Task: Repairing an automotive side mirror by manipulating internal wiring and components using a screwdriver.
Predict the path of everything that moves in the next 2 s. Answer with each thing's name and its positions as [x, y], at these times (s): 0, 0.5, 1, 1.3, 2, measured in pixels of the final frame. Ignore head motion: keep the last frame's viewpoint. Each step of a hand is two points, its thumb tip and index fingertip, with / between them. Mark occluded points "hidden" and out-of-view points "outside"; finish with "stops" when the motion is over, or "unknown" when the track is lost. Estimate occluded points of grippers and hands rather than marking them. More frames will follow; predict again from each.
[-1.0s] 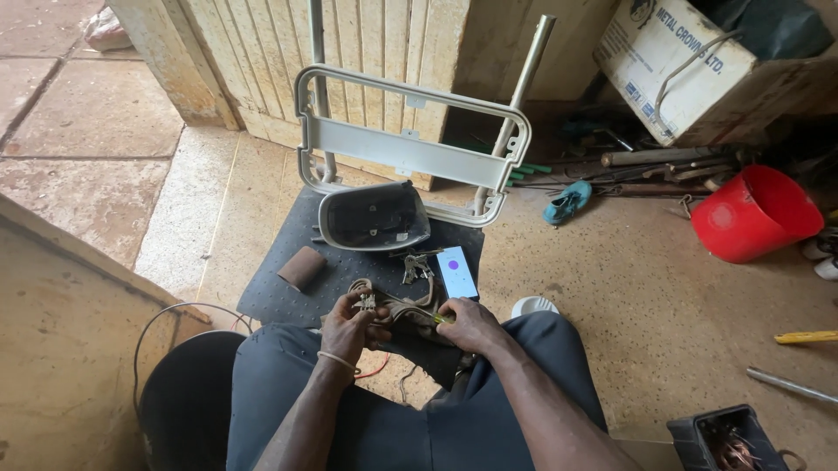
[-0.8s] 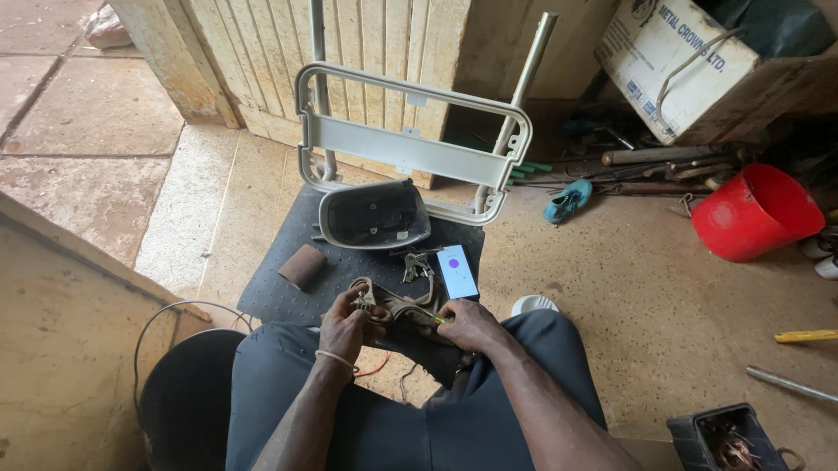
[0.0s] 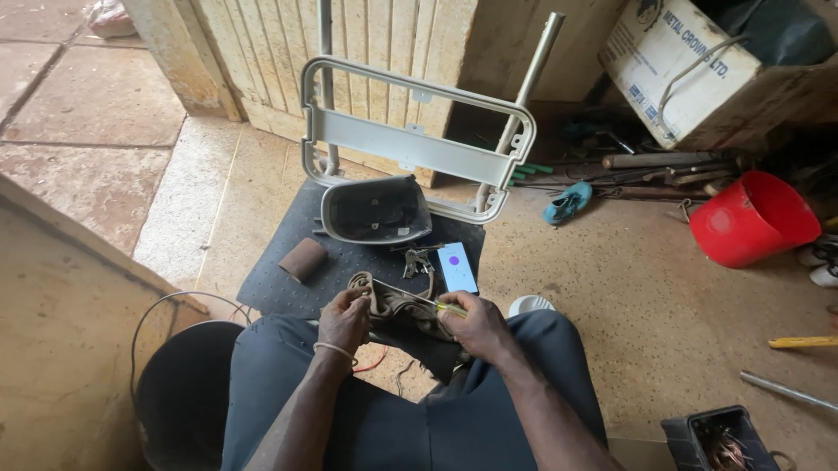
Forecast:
yellow-handled screwdriver: [432, 302] [499, 256] [492, 268] [426, 303] [422, 317]
small metal mirror mechanism part: [359, 294] [372, 298] stops
left hand: [367, 299]/[368, 289] [379, 303]/[378, 280] [378, 304]/[378, 281] [383, 307]/[382, 287] [382, 311]/[379, 292]
right hand: [441, 312]/[440, 300] [497, 264]/[496, 256] [484, 269]/[483, 261] [421, 310]/[427, 304] [409, 328]/[422, 337]

